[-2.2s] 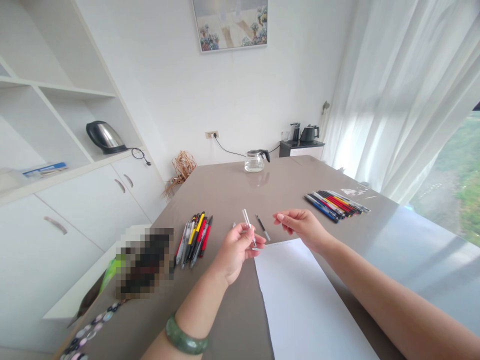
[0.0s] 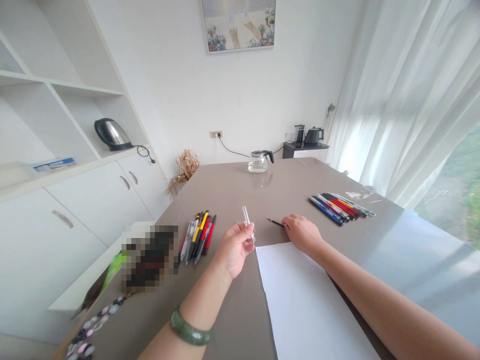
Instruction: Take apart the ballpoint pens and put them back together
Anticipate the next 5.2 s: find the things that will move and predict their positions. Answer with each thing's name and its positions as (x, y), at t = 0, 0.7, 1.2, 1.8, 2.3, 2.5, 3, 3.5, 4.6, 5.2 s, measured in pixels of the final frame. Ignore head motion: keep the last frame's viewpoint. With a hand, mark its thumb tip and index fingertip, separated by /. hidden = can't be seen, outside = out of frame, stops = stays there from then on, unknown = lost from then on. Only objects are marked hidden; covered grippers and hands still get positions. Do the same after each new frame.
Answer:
clear pen barrel: (248, 222) (247, 223) (248, 223) (262, 230) (271, 237) (270, 237) (272, 237) (271, 237) (240, 222) (244, 224)
black ink refill: (279, 223) (282, 222) (285, 221) (302, 203) (292, 211) (286, 217) (281, 223) (281, 224) (240, 204) (244, 205)
small metal pen spring: (255, 229) (255, 229) (255, 229) (255, 229) (255, 229) (255, 229) (255, 229) (255, 229) (253, 228) (270, 218)
left hand: (253, 227)/(251, 228) (247, 224)/(254, 224) (248, 224)/(255, 223) (262, 233)/(267, 235) (272, 243)/(275, 244) (271, 240)/(275, 243) (270, 240)/(274, 244) (270, 240)/(274, 243) (241, 221)/(245, 219) (245, 223)/(248, 222)
right hand: (290, 226)/(284, 228) (297, 229)/(291, 231) (296, 228)/(293, 231) (301, 206)/(304, 206) (293, 211)/(295, 214) (289, 217)/(289, 222) (283, 224)/(279, 227) (283, 225)/(279, 230) (254, 229)/(260, 232) (269, 228)/(271, 231)

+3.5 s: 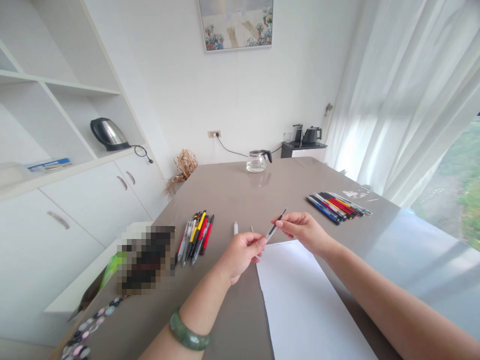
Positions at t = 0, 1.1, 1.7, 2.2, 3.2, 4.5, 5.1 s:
clear pen barrel: (268, 236) (237, 222) (240, 224) (249, 226) (262, 234) stops
black ink refill: (277, 223) (239, 203) (243, 204) (254, 208) (273, 221) stops
small metal pen spring: (252, 229) (250, 228) (267, 218) (283, 209) hidden (289, 208) (285, 214)
left hand: (266, 239)/(271, 242) (238, 221)/(242, 219) (241, 223)/(245, 221) (249, 226)/(254, 225) (263, 236)/(266, 235) (265, 237)/(269, 238) (266, 239)/(269, 240)
right hand: (280, 224)/(276, 229) (252, 228)/(257, 231) (266, 228)/(268, 230) (288, 211)/(284, 211) (301, 201)/(301, 207) (293, 207)/(292, 211) (288, 212)/(286, 215)

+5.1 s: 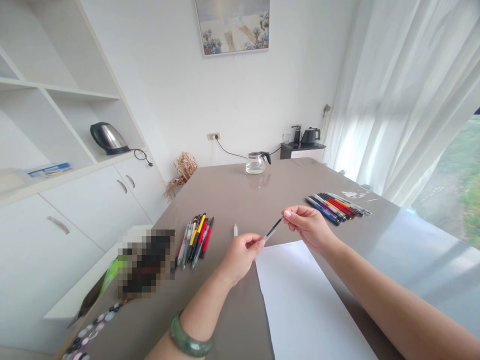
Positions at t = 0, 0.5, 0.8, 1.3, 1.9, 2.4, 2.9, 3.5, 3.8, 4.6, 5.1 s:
clear pen barrel: (265, 239) (269, 242) (268, 242) (229, 217) (224, 220) (227, 220) (254, 229) (272, 241) (272, 243) (269, 243) (267, 240)
black ink refill: (275, 226) (275, 231) (275, 229) (228, 198) (222, 201) (225, 201) (259, 213) (282, 228) (282, 231) (278, 233) (275, 233)
frosted pen grip section: (235, 230) (235, 230) (235, 230) (235, 230) (235, 230) (259, 217) (292, 200) (311, 205) (307, 207) (287, 223) (286, 225)
small metal pen spring: (283, 216) (281, 219) (282, 217) (228, 185) (220, 188) (224, 188) (262, 202) (290, 217) (290, 221) hidden hidden
left hand: (266, 242)/(269, 242) (268, 249)/(272, 247) (267, 248)/(270, 245) (232, 219)/(233, 215) (226, 220)/(228, 217) (229, 221)/(232, 218) (256, 235)/(257, 233) (272, 248)/(273, 245) (272, 248)/(274, 245) (269, 247)/(271, 244) (265, 243)/(269, 241)
right hand: (286, 214)/(285, 217) (282, 220)/(281, 222) (280, 226)/(278, 224) (274, 238)/(275, 244) (248, 233)/(256, 239) (236, 231)/(242, 233) (291, 206)/(287, 212) (316, 207)/(312, 200) (311, 209)/(307, 202) (291, 226)/(286, 221) (289, 225)/(286, 224)

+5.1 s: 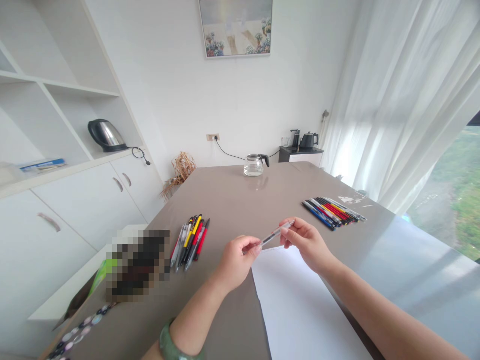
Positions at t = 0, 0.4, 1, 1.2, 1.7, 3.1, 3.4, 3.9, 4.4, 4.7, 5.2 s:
left hand: (260, 247)/(264, 245) (259, 246)/(263, 244) (258, 246)/(262, 244) (258, 246)/(262, 244) (258, 246)/(261, 245) (258, 245)/(261, 245) (258, 245)/(262, 245) (259, 246)/(262, 245) (256, 241)/(261, 248) (260, 246)/(262, 257) (262, 251)/(255, 268)
right hand: (285, 229)/(282, 228) (292, 224)/(283, 223) (292, 223)/(284, 224) (289, 224)/(288, 234) (288, 226)/(286, 231) (289, 226)/(283, 225) (289, 226)/(287, 232) (288, 226)/(285, 230) (299, 218)/(292, 217) (298, 218)/(291, 220) (297, 218)/(290, 221)

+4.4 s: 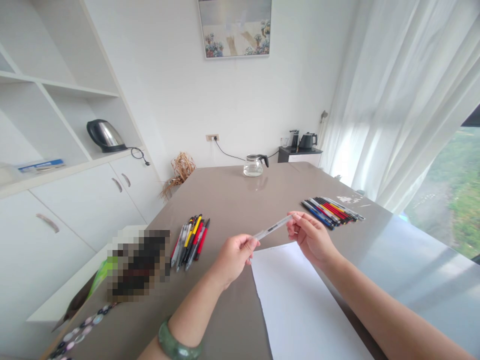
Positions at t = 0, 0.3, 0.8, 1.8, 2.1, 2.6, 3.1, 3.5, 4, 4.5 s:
clear pen barrel: (259, 236) (262, 241) (264, 245) (341, 214) (342, 214) (341, 215) (340, 215) (308, 220) (310, 224) (309, 224)
frosted pen grip section: (283, 221) (285, 225) (286, 227) (309, 231) (310, 230) (310, 230) (309, 230) (288, 221) (289, 236) (289, 236)
left hand: (256, 239)/(261, 246) (260, 244)/(262, 255) (262, 249)/(255, 265) (274, 296)/(276, 263) stops
right hand: (298, 216)/(291, 216) (297, 217)/(290, 219) (296, 217)/(289, 220) (365, 200)/(343, 220) (354, 202)/(347, 219) (352, 203)/(345, 220) (352, 203)/(343, 219) (312, 207)/(293, 217) (287, 237)/(286, 239) (288, 239)/(286, 241)

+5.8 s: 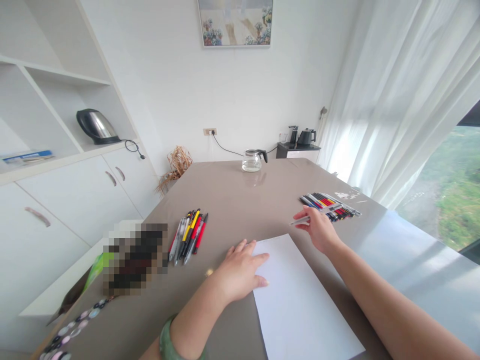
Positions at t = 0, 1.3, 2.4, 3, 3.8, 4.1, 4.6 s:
clear pen barrel: (319, 213) (334, 204) (312, 210) stops
frosted pen grip section: (300, 221) (313, 210) (303, 203) stops
right hand: (302, 211)/(296, 216) (344, 194)/(331, 199) (318, 213)/(322, 213) (288, 257)/(289, 256) stops

